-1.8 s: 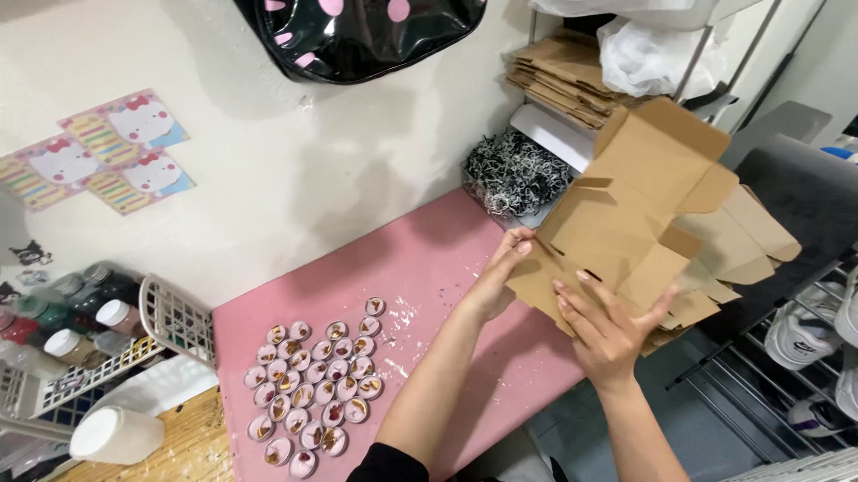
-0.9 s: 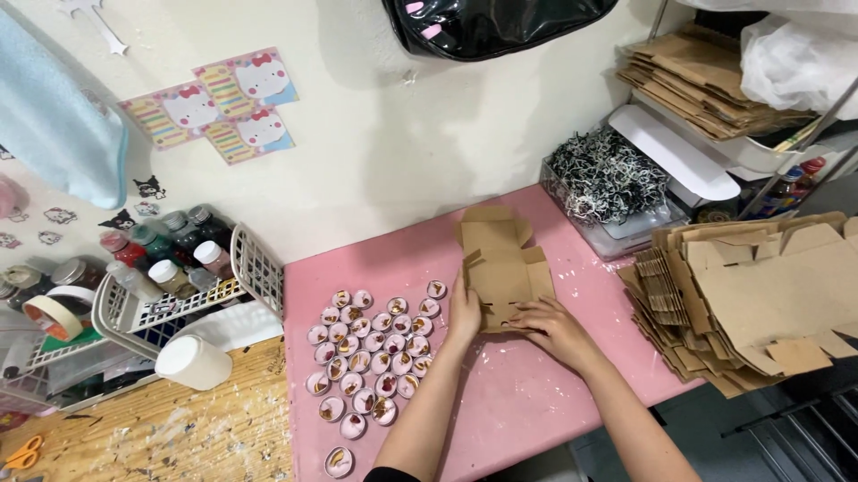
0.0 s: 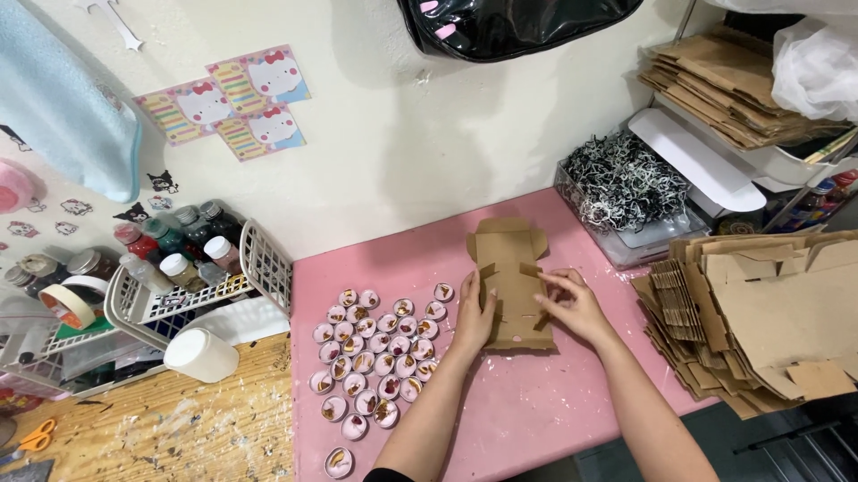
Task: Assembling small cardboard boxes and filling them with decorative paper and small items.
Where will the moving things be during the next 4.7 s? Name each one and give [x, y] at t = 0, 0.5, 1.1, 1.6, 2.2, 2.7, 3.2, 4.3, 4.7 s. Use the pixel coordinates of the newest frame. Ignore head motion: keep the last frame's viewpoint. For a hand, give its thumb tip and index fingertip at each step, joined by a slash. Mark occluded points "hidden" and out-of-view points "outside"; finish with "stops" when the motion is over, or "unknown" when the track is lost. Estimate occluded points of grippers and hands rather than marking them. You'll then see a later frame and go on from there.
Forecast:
small brown cardboard box: [513, 288] [515, 295] [517, 294] [518, 292] [516, 280] [514, 275] [506, 272] [512, 281] [514, 279]
left hand: [494, 291]/[476, 266] [499, 320]/[483, 272] [518, 350]/[493, 275] [508, 353]/[498, 290] [505, 316]/[497, 302] [505, 323]/[500, 311] [503, 322]/[504, 312] [553, 350]/[556, 322] [525, 330]/[523, 321]
right hand: [541, 296]/[541, 271] [533, 331]/[529, 278] [534, 327]/[538, 274] [537, 325]/[539, 275] [537, 310]/[538, 272] [532, 326]/[534, 312] [519, 323]/[520, 312] [563, 283]/[566, 269] [565, 287]/[566, 277]

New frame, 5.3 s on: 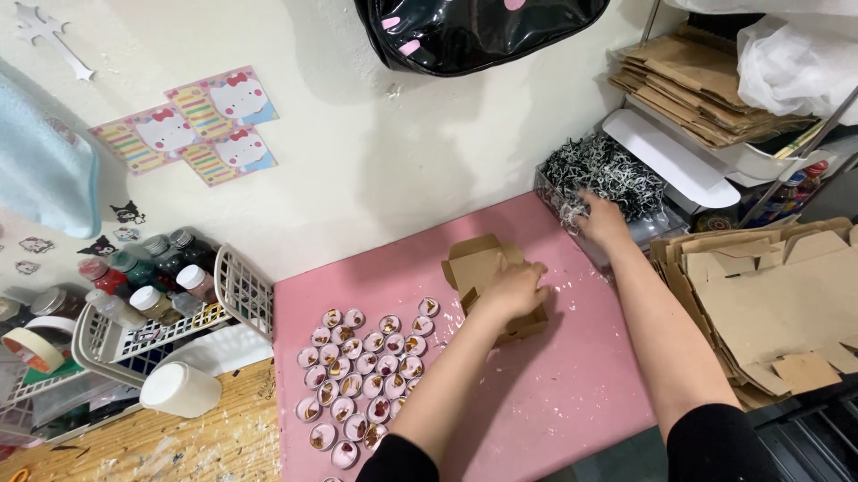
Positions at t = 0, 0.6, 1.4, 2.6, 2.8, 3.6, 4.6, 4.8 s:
clump of black and white shredded paper: hidden [601, 193] [483, 296] [479, 307] [486, 304] [500, 311] [505, 317] [505, 322]
left hand: [550, 289]/[542, 270] [590, 212]/[595, 188] [482, 296]/[482, 279] [471, 292]/[471, 285] [489, 321]/[480, 315] [504, 328]/[497, 325] [497, 299]/[495, 297] [498, 302]/[496, 295]
right hand: [576, 217]/[585, 180] [606, 199]/[601, 190] [508, 294]/[493, 274] [515, 291]/[506, 279] [510, 303]/[496, 302] [606, 227]/[597, 217] [601, 229]/[603, 221] [604, 220]/[603, 216]

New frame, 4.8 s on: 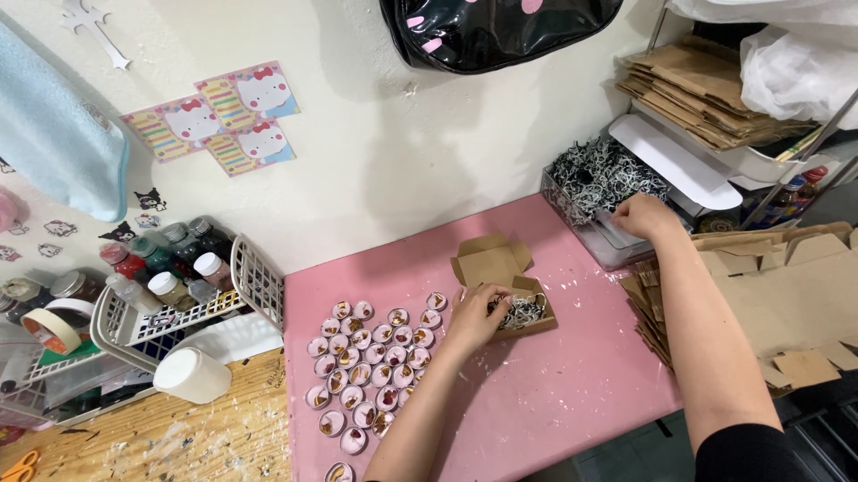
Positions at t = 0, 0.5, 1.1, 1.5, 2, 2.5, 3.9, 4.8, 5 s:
small brown cardboard box: [504, 287] [500, 301] [438, 305] stops
clump of black and white shredded paper: [521, 311] [515, 321] [478, 299] stops
small clear plastic bag: [610, 222] [588, 234] [482, 364] [481, 367] [460, 347] [437, 325] [461, 390] [471, 387] [469, 386]
pink tealight candle with dried petals: [436, 301] [436, 301] [436, 301] [436, 301] [436, 301] [436, 301] [466, 309] [472, 347] [471, 359]
left hand: [509, 300]/[506, 294] [501, 299]/[493, 279] [465, 352]/[456, 341] [464, 359]/[462, 352] [438, 340]/[440, 340] [403, 326]/[406, 324] [448, 358]/[444, 358] [461, 364]/[459, 356] [459, 363]/[458, 354]
right hand: [614, 224]/[613, 220] [586, 222]/[573, 204] [478, 342]/[473, 326] [477, 351]/[480, 354] [484, 347]/[478, 341] [477, 362]/[467, 354] [467, 322]/[467, 291] [474, 342]/[463, 337] [473, 344]/[465, 346]

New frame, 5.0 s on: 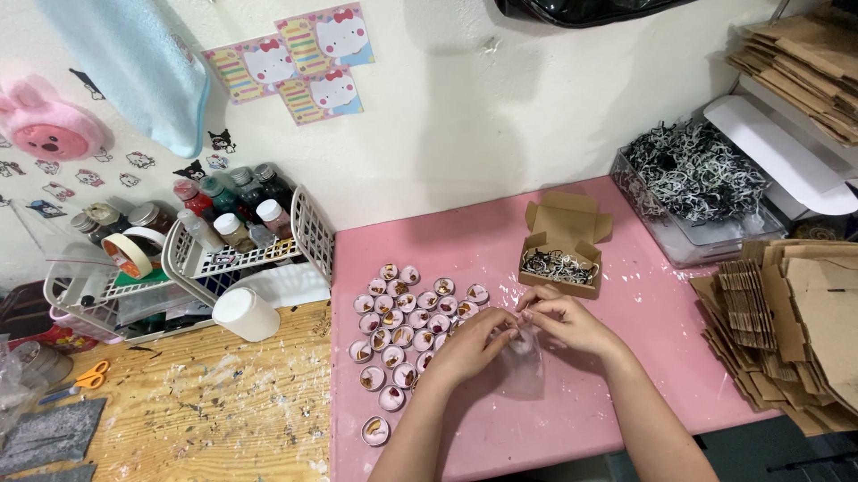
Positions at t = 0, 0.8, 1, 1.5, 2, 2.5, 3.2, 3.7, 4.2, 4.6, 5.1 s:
small brown cardboard box: [563, 246] [563, 246] [563, 246] [563, 246] [614, 232] [599, 236] [584, 241] [585, 246] [584, 255] [590, 253] [597, 260]
clump of black and white shredded paper: [559, 266] [559, 266] [559, 266] [559, 266] [559, 266] [559, 266] [559, 266] [559, 266] [559, 266] [585, 279] [586, 279]
small clear plastic bag: [521, 360] [529, 333] [522, 315] [548, 270] [585, 250] [562, 275] [561, 285] stops
pink tealight candle with dried petals: [521, 335] [525, 326] [525, 320] [563, 280] [594, 262] [571, 281] [566, 293] stops
left hand: [516, 335]/[515, 327] [518, 329]/[509, 323] [511, 313]/[504, 311] [506, 280]/[512, 278] [543, 297]/[536, 283] [545, 305]/[519, 269] [551, 305]/[543, 282] [555, 306]/[540, 278] [561, 312]/[524, 263] stops
right hand: [528, 319]/[519, 321] [535, 308]/[528, 305] [541, 313]/[534, 299] [579, 270]/[578, 261] [618, 253]/[622, 240] [590, 270]/[594, 247] [573, 286]/[576, 267] [585, 275]/[580, 278] [602, 272]/[598, 273] [603, 269]/[596, 268] [601, 265]/[604, 263]

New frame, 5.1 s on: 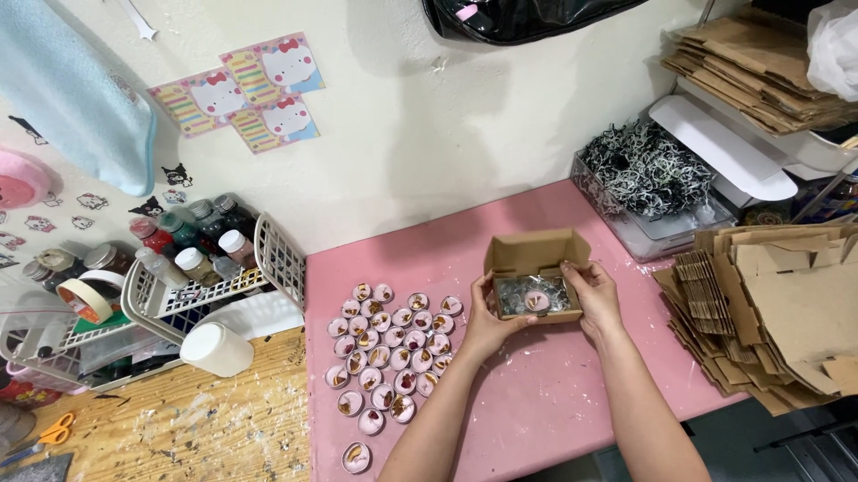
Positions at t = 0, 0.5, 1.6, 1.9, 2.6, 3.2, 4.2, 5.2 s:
small brown cardboard box: [535, 278] [526, 282] [514, 285] [513, 286] [514, 285] [519, 271] [550, 177] [555, 188]
flat brown cardboard box blank: [804, 308] [804, 308] [804, 308] [804, 308] [804, 308] [804, 308] [804, 308] outside
left hand: [535, 320]/[493, 274] [526, 313]/[475, 265] [510, 302]/[472, 268] [502, 292]/[473, 267] [492, 292]/[480, 274] [517, 296]/[494, 271] [551, 222]/[543, 188] [693, 313]/[704, 278]
right hand: [567, 266]/[569, 264] [560, 269]/[555, 261] [529, 286]/[542, 260] [528, 294]/[532, 266] [538, 288]/[531, 275] [541, 283]/[537, 275] [572, 209]/[564, 177] [758, 276]/[767, 265]

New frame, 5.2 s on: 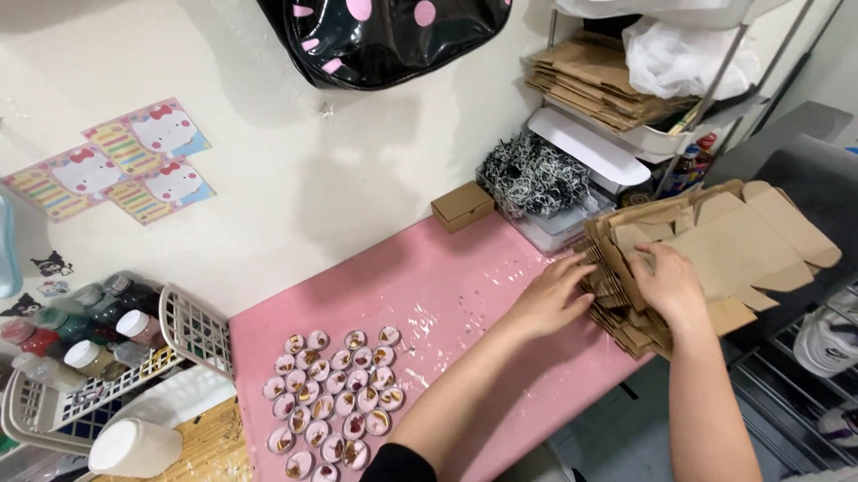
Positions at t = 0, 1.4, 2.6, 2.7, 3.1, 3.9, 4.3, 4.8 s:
flat brown cardboard box blank: [731, 254] [570, 218] [479, 314] [477, 311] [478, 313] [465, 304] [467, 298] [460, 294]
left hand: [591, 299]/[593, 266] [573, 287]/[589, 285] [427, 353]/[410, 325] [426, 353]/[405, 322] [439, 352]/[423, 349] [476, 368]/[435, 328] [482, 364]/[457, 331] [470, 350]/[453, 324]
right hand: [634, 255]/[639, 244] [585, 297]/[579, 293] [528, 307]/[530, 290] [539, 296]/[538, 280] [530, 285]/[528, 280] [510, 310]/[530, 279] [490, 317]/[486, 291] [480, 331]/[479, 313]

